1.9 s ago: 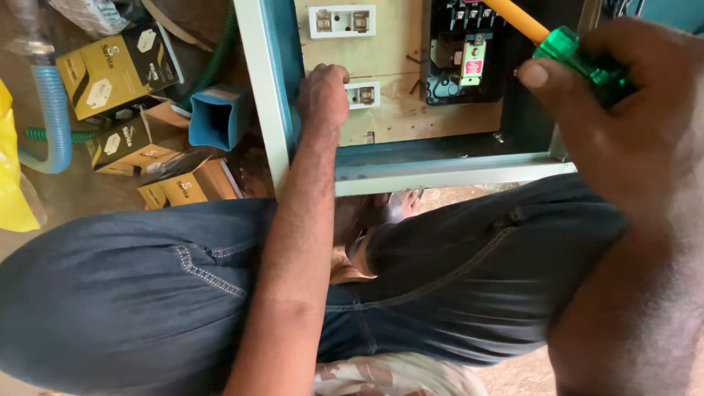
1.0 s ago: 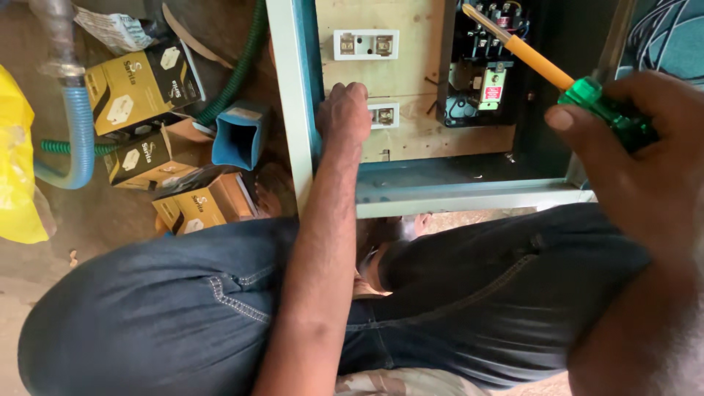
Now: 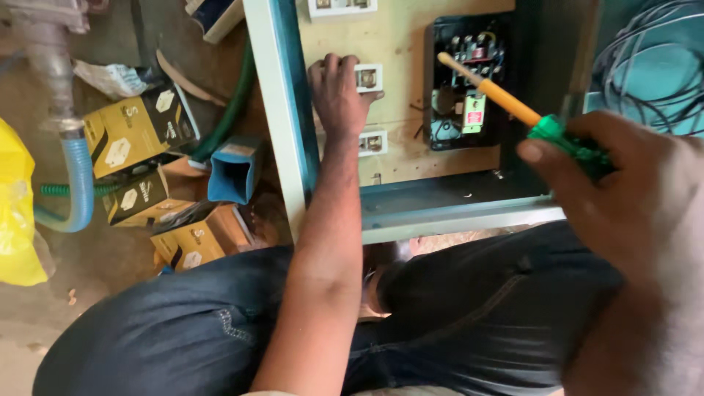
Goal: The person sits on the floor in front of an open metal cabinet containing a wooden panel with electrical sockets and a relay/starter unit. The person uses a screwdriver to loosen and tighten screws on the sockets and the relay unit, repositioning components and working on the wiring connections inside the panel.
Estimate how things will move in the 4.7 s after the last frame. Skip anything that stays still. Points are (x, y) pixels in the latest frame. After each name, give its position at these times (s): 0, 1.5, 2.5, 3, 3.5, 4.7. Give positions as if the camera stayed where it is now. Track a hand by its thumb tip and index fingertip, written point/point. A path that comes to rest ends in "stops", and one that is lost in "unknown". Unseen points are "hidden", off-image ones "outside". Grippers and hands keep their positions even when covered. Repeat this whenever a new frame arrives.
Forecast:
screwdriver with green handle and orange shaft: (530, 119) (449, 107) (355, 56) (361, 44) (382, 67) (372, 71)
left hand: (379, 94)/(356, 63) (378, 92)/(346, 58) (352, 91)/(344, 53) (381, 89)/(334, 42) (382, 83)/(347, 48) (352, 59)/(361, 52)
right hand: (532, 150)/(564, 143) (454, 126)/(463, 99) (371, 87)/(364, 49) (373, 82)/(364, 21) (405, 84)/(391, 65) (405, 88)/(410, 75)

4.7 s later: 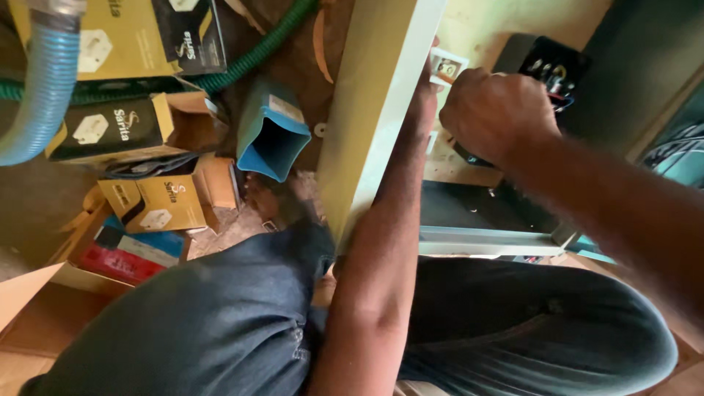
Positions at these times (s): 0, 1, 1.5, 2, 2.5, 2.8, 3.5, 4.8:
screwdriver with green handle and orange shaft: (449, 79) hidden hidden hidden (573, 108) outside outside (668, 250)
left hand: (422, 50)/(429, 44) (435, 31)/outside (509, 78)/(496, 28) (510, 93)/(505, 80) (494, 44)/(488, 27) (378, 147)/(394, 101) (379, 106)/(377, 98) (385, 125)/(383, 97)
right hand: (478, 113)/(487, 101) (487, 64)/(465, 78) (458, 35)/(458, 58) (494, 48)/(483, 44) (602, 85)/(601, 93) (690, 259)/outside (690, 247)/outside (652, 244)/(673, 240)

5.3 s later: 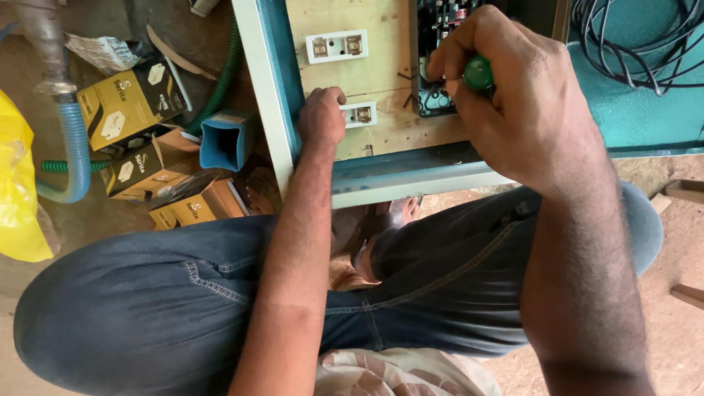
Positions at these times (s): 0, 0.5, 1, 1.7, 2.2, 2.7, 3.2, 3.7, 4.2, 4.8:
screwdriver with green handle and orange shaft: (473, 75) (467, 76) (461, 84) (444, 92) (433, 96) (430, 100) hidden hidden hidden (405, 85)
left hand: (342, 112)/(341, 102) (341, 102)/(341, 103) (349, 104)/(352, 99) (325, 114)/(332, 97) (333, 116)/(338, 104) (339, 105)/(345, 95) (366, 108)/(358, 94) (375, 116)/(380, 71) (345, 80)/(357, 71) (441, 119)/(422, 116)
right hand: (470, 77)/(462, 69) (467, 86)/(457, 72) (460, 94)/(451, 71) (447, 86)/(451, 77) (444, 82)/(437, 78) (445, 87)/(434, 74) (438, 93)/(429, 75) (424, 101)/(433, 66) (449, 70)/(437, 31) (399, 86)/(410, 58)

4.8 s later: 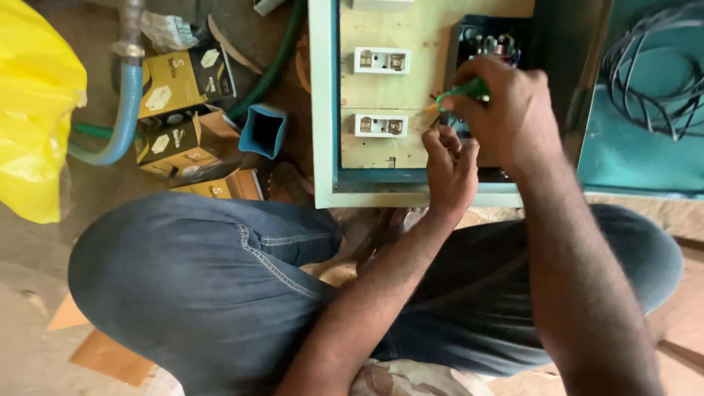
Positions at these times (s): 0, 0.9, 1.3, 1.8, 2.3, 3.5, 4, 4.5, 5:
screwdriver with green handle and orange shaft: (451, 98) (386, 121) (385, 121) (386, 120) (388, 118) (392, 117) (399, 115) (406, 114) (412, 112)
left hand: (470, 139)/(452, 135) (410, 136)/(430, 120) (413, 135)/(433, 120) (415, 134)/(432, 120) (418, 131)/(429, 118) (417, 108)/(382, 100) (423, 95)/(422, 103) (409, 84)/(422, 82) (424, 109)/(417, 100)
right hand: (445, 98)/(460, 74) (394, 132)/(388, 116) (392, 129)/(386, 115) (394, 128)/(387, 114) (393, 125)/(388, 109) (359, 118)/(386, 74) (372, 95)/(393, 53) (351, 69)/(378, 8) (433, 121)/(396, 103)

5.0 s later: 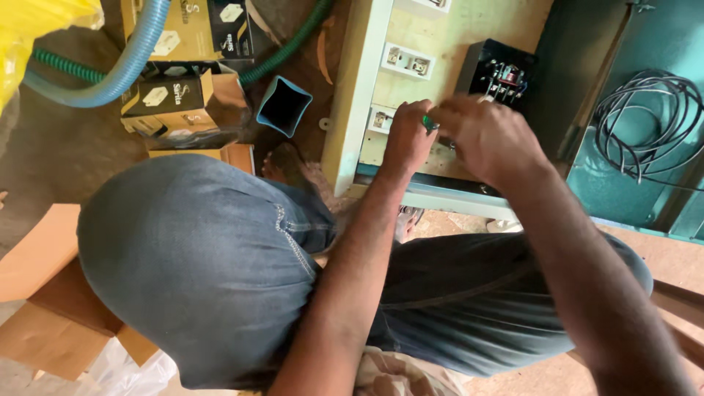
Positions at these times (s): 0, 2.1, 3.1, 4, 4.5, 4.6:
left hand: (440, 122)/(436, 112) (585, 64)/(601, 34) (593, 89)/(580, 69) (586, 92)/(578, 78) (583, 97)/(571, 71) (588, 91)/(575, 65)
right hand: (463, 135)/(432, 111) (423, 129)/(426, 125) (425, 142)/(430, 138) (422, 131)/(433, 119) (422, 124)/(439, 108) (416, 132)/(428, 110)

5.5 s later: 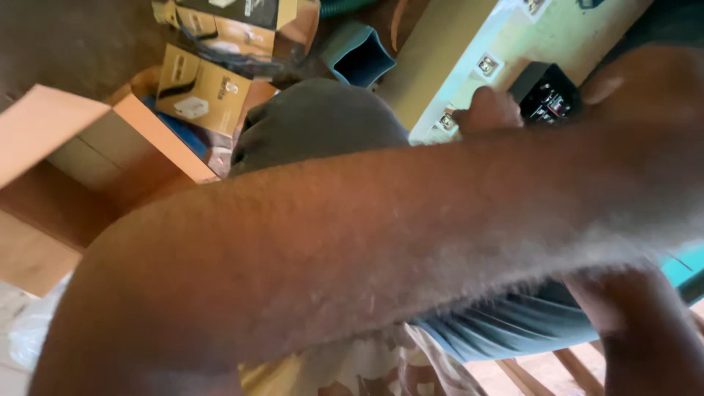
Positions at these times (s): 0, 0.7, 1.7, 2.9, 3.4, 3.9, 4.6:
right hand: (460, 128)/(477, 116) (450, 135)/(474, 119) (464, 122)/(489, 111) (465, 130)/(478, 117) (459, 122)/(485, 115) (450, 131)/(465, 123) (467, 153)/(465, 141)

